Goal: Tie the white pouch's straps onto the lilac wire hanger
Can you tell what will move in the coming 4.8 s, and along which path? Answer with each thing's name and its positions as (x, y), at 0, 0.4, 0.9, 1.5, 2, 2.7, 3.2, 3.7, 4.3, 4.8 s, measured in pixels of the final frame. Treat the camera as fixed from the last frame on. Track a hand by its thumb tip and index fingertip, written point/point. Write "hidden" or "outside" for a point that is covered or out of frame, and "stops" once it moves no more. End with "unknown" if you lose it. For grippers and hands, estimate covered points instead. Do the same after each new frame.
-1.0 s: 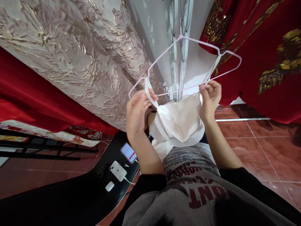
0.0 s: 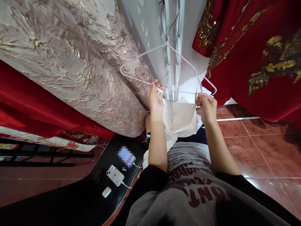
lilac wire hanger: (166, 73) (161, 74) (164, 75) (175, 72) (176, 73) (173, 74) (173, 73) (177, 73) (175, 72) (168, 74)
white satin pouch with straps: (179, 119) (179, 126) (183, 119) (170, 122) (168, 121) (173, 124) (175, 122) (173, 122) (164, 122) (177, 123)
left hand: (153, 81)/(158, 82) (144, 88)/(150, 90) (148, 88)/(153, 93) (138, 103)/(142, 99) (135, 80)/(135, 74) (130, 91)/(140, 96) (130, 91)/(140, 97) (144, 98)/(153, 100) (106, 99)/(109, 91) (143, 89)/(149, 98)
right hand: (198, 92)/(199, 104) (200, 109)/(198, 116) (240, 80)/(252, 71) (181, 94)/(180, 99) (181, 98)/(182, 101) (209, 91)/(205, 89) (205, 66)/(213, 64) (171, 100)/(167, 96) (172, 102)/(166, 98) (202, 85)/(203, 78)

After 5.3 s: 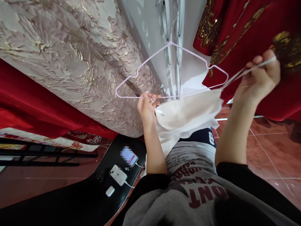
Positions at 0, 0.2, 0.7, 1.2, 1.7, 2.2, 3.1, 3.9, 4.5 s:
lilac wire hanger: (172, 73) (179, 72) (184, 70) (183, 71) (173, 73) (167, 74) (176, 70) (180, 71) (174, 72)
white satin pouch with straps: (186, 114) (192, 123) (171, 121) (173, 125) (178, 120) (176, 115) (172, 120) (178, 120) (173, 124)
left hand: (146, 90)/(150, 97) (155, 92)/(158, 96) (137, 102)/(135, 97) (143, 80)/(143, 86) (130, 88)/(138, 99) (120, 81)/(128, 93) (145, 96)/(144, 99) (151, 84)/(157, 82) (154, 95)/(154, 94)

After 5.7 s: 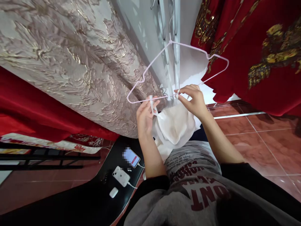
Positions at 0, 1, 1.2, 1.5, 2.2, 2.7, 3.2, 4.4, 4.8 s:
lilac wire hanger: (175, 71) (176, 71) (175, 71) (175, 71) (175, 71) (172, 71) (168, 72) (176, 72) (177, 72)
white satin pouch with straps: (174, 124) (170, 123) (172, 124) (186, 116) (173, 121) (170, 121) (175, 119) (163, 124) (169, 125)
left hand: (151, 102)/(151, 98) (139, 92)/(146, 95) (137, 92)/(147, 98) (137, 92)/(146, 100) (140, 98)/(146, 98) (98, 101)/(111, 93) (145, 96)/(149, 101) unknown
right hand: (175, 94)/(174, 96) (174, 106)/(172, 98) (196, 94)/(199, 82) (222, 60)/(225, 61) (170, 104)/(166, 96) (172, 104)/(167, 96) (189, 96)/(192, 81) (178, 100)/(177, 94) (177, 103)/(176, 96)

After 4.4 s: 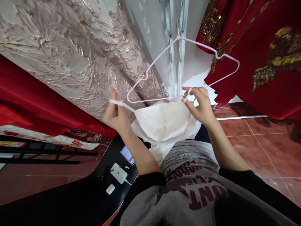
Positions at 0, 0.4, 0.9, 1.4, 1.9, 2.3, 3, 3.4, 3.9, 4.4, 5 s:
lilac wire hanger: (182, 70) (183, 70) (177, 69) (179, 70) (181, 67) (179, 69) (167, 71) (175, 70) (180, 70) (182, 70) (179, 71)
white satin pouch with straps: (165, 122) (171, 124) (174, 123) (180, 119) (174, 118) (170, 118) (176, 121) (188, 116) (184, 123) (168, 121) (174, 121)
right hand: (182, 99)/(181, 93) (180, 102)/(179, 95) (200, 94)/(199, 87) (219, 62)/(227, 57) (179, 103)/(177, 92) (180, 106)/(177, 102) (209, 73)/(208, 76) (237, 64)/(246, 49) (190, 95)/(187, 92) (185, 98)/(187, 101) (181, 101)/(180, 103)

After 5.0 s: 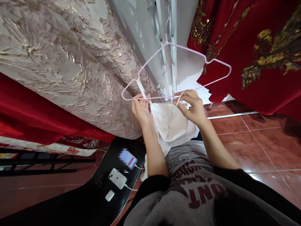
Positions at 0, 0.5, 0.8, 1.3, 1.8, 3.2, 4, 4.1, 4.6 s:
lilac wire hanger: (171, 73) (171, 73) (172, 72) (172, 72) (165, 73) (177, 70) (175, 69) (173, 71) (173, 71)
white satin pouch with straps: (170, 122) (186, 115) (173, 120) (169, 124) (164, 124) (166, 121) (169, 122) (171, 121) (174, 118)
left hand: (129, 94)/(139, 97) (125, 95)/(138, 100) (133, 93)/(142, 99) (142, 102)/(148, 102) (136, 95)/(141, 95) (127, 105)/(126, 100) (137, 94)/(143, 98) (132, 93)/(140, 98) (127, 92)/(138, 98)
right hand: (176, 102)/(174, 104) (223, 64)/(225, 63) (207, 62)/(214, 66) (171, 102)/(166, 96) (171, 105)/(166, 95) (181, 97)/(178, 97) (183, 100)/(181, 89) (205, 89)/(208, 78) (204, 69)/(208, 68)

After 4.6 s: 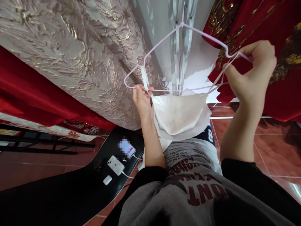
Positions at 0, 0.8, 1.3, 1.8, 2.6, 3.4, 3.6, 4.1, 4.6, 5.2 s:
white satin pouch with straps: (180, 114) (172, 116) (165, 115) (180, 115) (178, 119) (176, 116) (177, 115) (189, 111) (175, 115) (174, 115)
left hand: (132, 81)/(143, 89) (152, 91)/(156, 94) (129, 86)/(130, 82) (149, 87)/(148, 89) (148, 89)/(147, 87) (145, 69)/(143, 72) (137, 74)/(135, 76) (133, 78)/(134, 79) (137, 82)/(143, 82) (95, 83)/(113, 74)
right hand: (220, 63)/(226, 62) (174, 101)/(172, 96) (177, 103)/(174, 101) (210, 76)/(209, 72) (200, 89)/(196, 82) (201, 88)/(199, 87) (202, 89)/(200, 84) (223, 62)/(226, 63) (175, 94)/(171, 89) (179, 93)/(174, 90)

